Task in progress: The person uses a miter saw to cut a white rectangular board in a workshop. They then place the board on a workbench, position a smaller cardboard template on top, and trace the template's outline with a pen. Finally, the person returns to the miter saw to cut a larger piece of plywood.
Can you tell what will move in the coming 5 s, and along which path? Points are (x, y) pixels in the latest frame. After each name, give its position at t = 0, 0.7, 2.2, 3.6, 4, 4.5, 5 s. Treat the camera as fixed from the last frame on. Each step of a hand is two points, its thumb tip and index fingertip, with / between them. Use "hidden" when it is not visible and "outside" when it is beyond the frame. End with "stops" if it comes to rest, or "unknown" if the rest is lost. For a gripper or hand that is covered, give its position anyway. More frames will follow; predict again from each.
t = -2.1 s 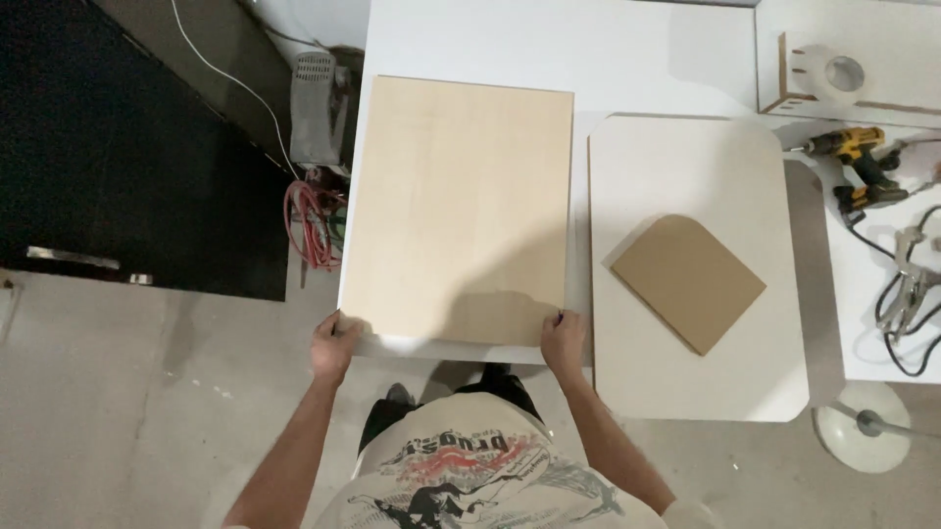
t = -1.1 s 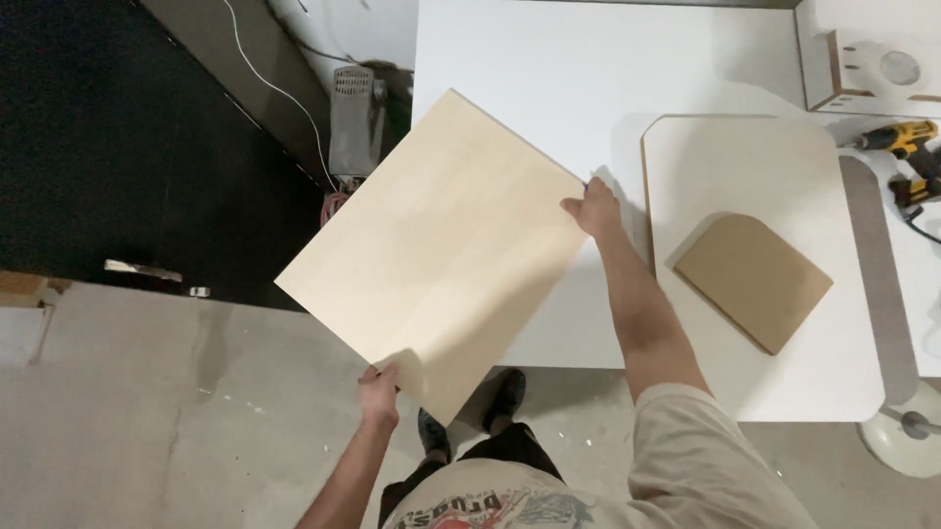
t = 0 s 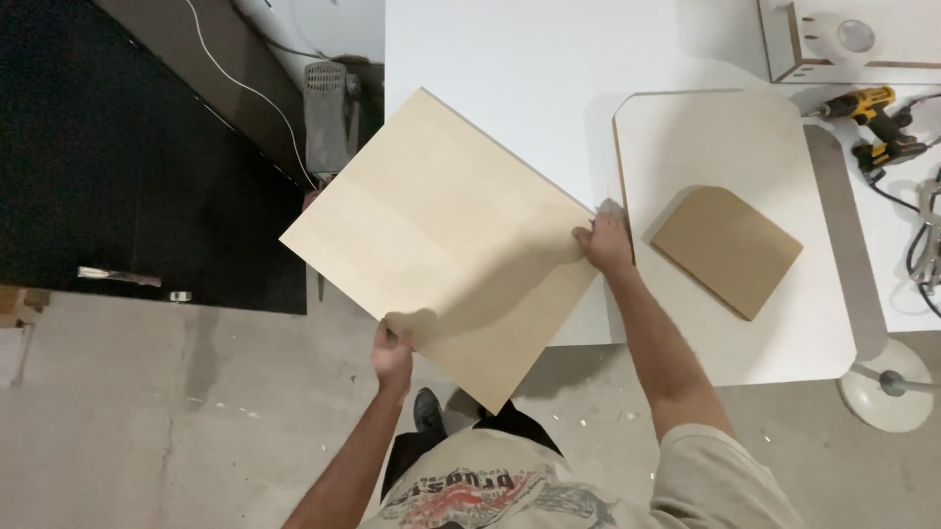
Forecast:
large light plywood board: (444, 242) (478, 222) (486, 202) stops
brown template with rounded corner: (726, 250) (726, 250) (669, 275) (434, 279) stops
left hand: (406, 326)/(382, 317) (409, 339)/(383, 303) (636, 260)/(609, 251) (402, 263)/(393, 251) (400, 252)/(391, 245) (399, 259)/(385, 243) (410, 278)/(395, 242)
right hand: (573, 228)/(597, 222) (552, 350)/(590, 340) (724, 293)/(743, 273) (452, 344)/(470, 334) (453, 339)/(477, 326) stops

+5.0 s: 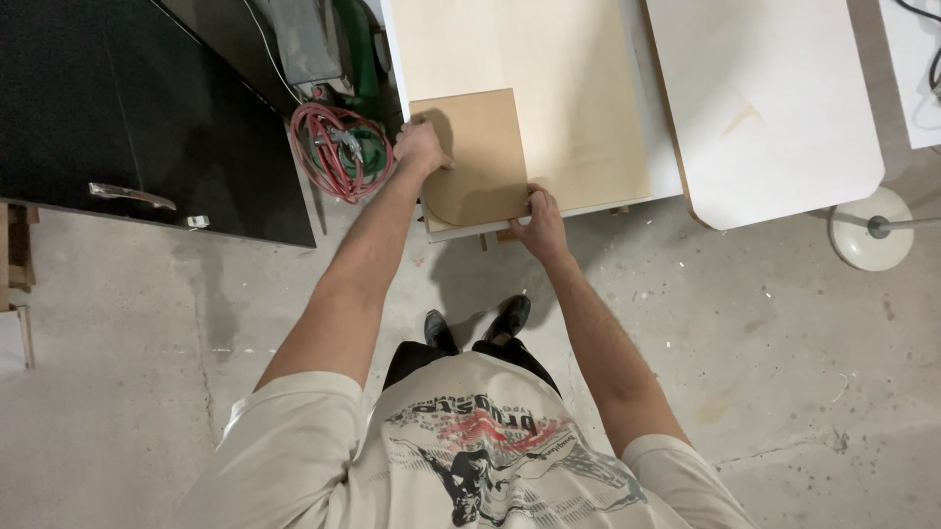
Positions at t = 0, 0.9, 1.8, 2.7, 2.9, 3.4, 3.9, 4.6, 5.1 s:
brown template with rounded corner: (470, 157) (470, 155) (469, 156) (469, 152) (478, 161) (528, 180) (617, 126) (589, 141) (567, 144)
blue pen: hidden hidden hidden (488, 257) (507, 260) (525, 241) (668, 171) (645, 158) (631, 144)
left hand: (451, 165)/(426, 129) (449, 163)/(418, 117) (447, 164)/(418, 116) (450, 163)/(425, 117) (461, 179)/(432, 134) (489, 179)/(468, 156) (609, 184)/(570, 161) (571, 213)/(556, 177) (553, 218)/(553, 182)
right hand: (510, 217)/(528, 206) (443, 234)/(447, 231) (423, 220)/(425, 217) (489, 263)/(485, 258) (504, 263)/(508, 270) (526, 241)/(530, 230) (637, 176)/(661, 174) (630, 165)/(645, 164) (617, 157)/(629, 159)

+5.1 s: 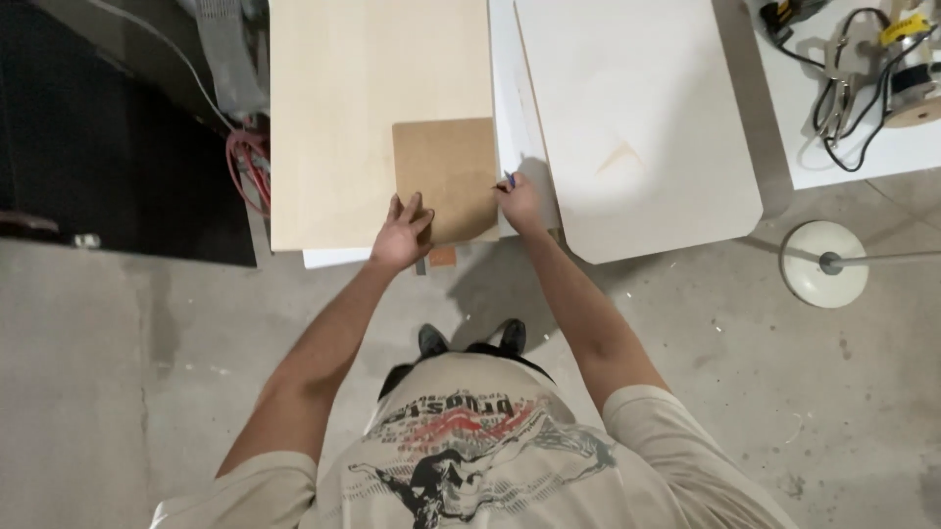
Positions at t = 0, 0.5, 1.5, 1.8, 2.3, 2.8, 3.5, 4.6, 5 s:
blue pen: (509, 181) (512, 184) (510, 189) (509, 190) (515, 189) (514, 190) (510, 194) (506, 222) (492, 240)
left hand: (433, 250)/(433, 215) (441, 251)/(436, 215) (441, 251)/(447, 225) (440, 252)/(446, 225) (439, 250)/(445, 226) (440, 249)/(446, 225) (441, 249)/(447, 224) (447, 241)/(446, 224) (450, 240)/(447, 224)
right hand: (497, 193)/(508, 195) (501, 195)/(507, 199) (502, 197)/(506, 199) (502, 198)/(506, 200) (502, 200)/(508, 203) (505, 200)/(511, 204) (505, 199)/(508, 206) (502, 225)/(503, 221) (486, 244)/(489, 242)

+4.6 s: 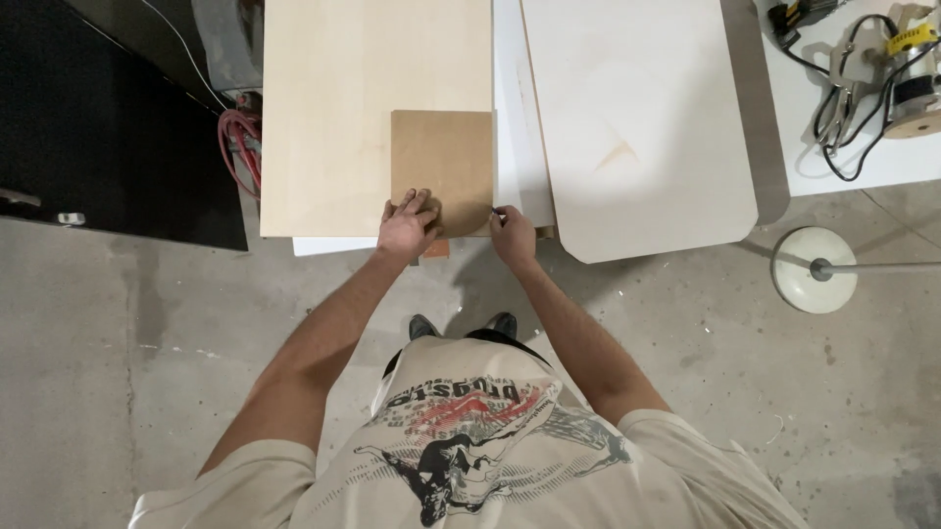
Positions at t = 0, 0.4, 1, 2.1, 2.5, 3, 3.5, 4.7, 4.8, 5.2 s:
large light plywood board: (378, 100) (378, 100) (378, 100) (378, 100) (378, 100) (378, 100) (377, 105) (615, 316) (649, 368) (798, 510)
brown template with rounded corner: (443, 172) (442, 172) (443, 185) (707, 134) (707, 131) (697, 124) stops
blue pen: (498, 215) (484, 232) hidden (760, 185) (727, 163) (684, 135) (639, 106) (639, 106) (639, 106) hidden
left hand: (438, 230)/(438, 213) (441, 230)/(439, 213) (426, 248)/(438, 229) (496, 281)/(486, 261) (511, 283)/(499, 267) (412, 268)/(393, 261) (276, 148)/(266, 167) (522, 253)/(500, 253) (579, 304)/(551, 296) (771, 413)/(732, 399)
right hand: (494, 217)/(496, 213) (477, 236)/(482, 233) (493, 275)/(484, 290) (745, 179)/(759, 192) (749, 142)/(739, 158) (602, 113)/(615, 114) (463, 194)/(487, 194) (641, 473)/(627, 476) outside outside

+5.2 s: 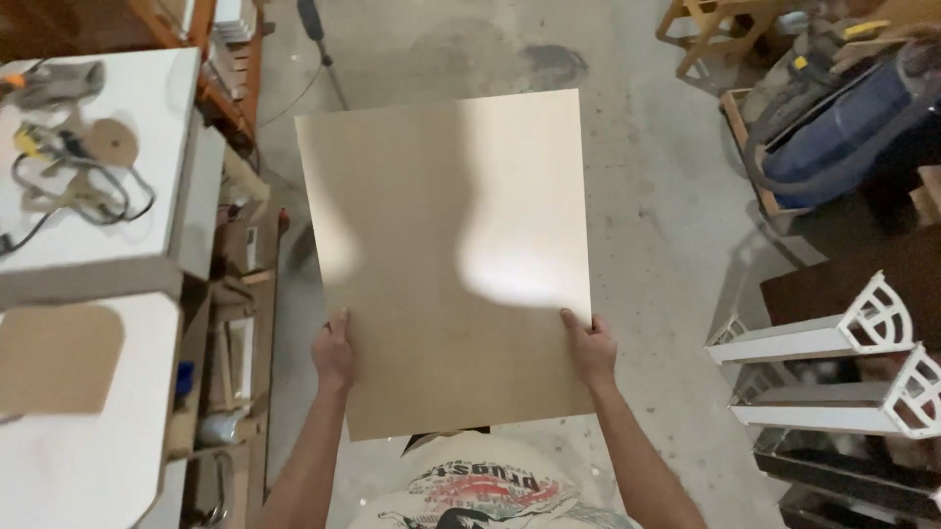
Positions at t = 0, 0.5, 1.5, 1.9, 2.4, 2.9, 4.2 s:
large light plywood board: (453, 267) (526, 71) outside outside outside outside outside
left hand: (339, 308)/(347, 324) (411, 94)/(419, 109) outside outside outside outside outside
right hand: (564, 309)/(573, 324) (617, 102)/(619, 126) outside outside outside outside unknown

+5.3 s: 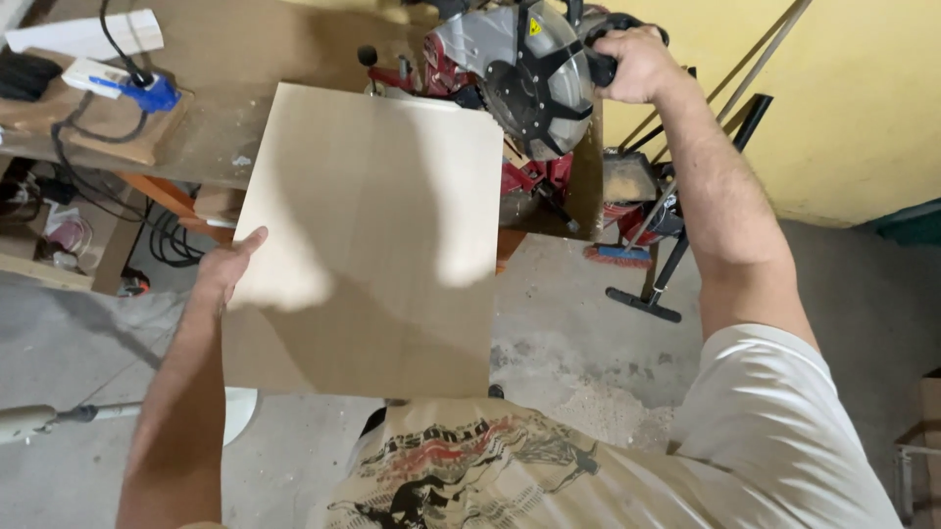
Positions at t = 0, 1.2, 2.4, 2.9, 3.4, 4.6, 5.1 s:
left hand: (267, 233)/(252, 255) (264, 227)/(245, 253) (263, 228)/(248, 248) (262, 228)/(236, 259) (263, 228)/(235, 260) (261, 226)/(227, 255) (264, 224)/(238, 252)
right hand: (593, 98)/(588, 69) (593, 102)/(588, 60) (601, 92)/(597, 66) (597, 97)/(598, 75) (592, 105)/(590, 73) (587, 127)/(585, 116) unknown

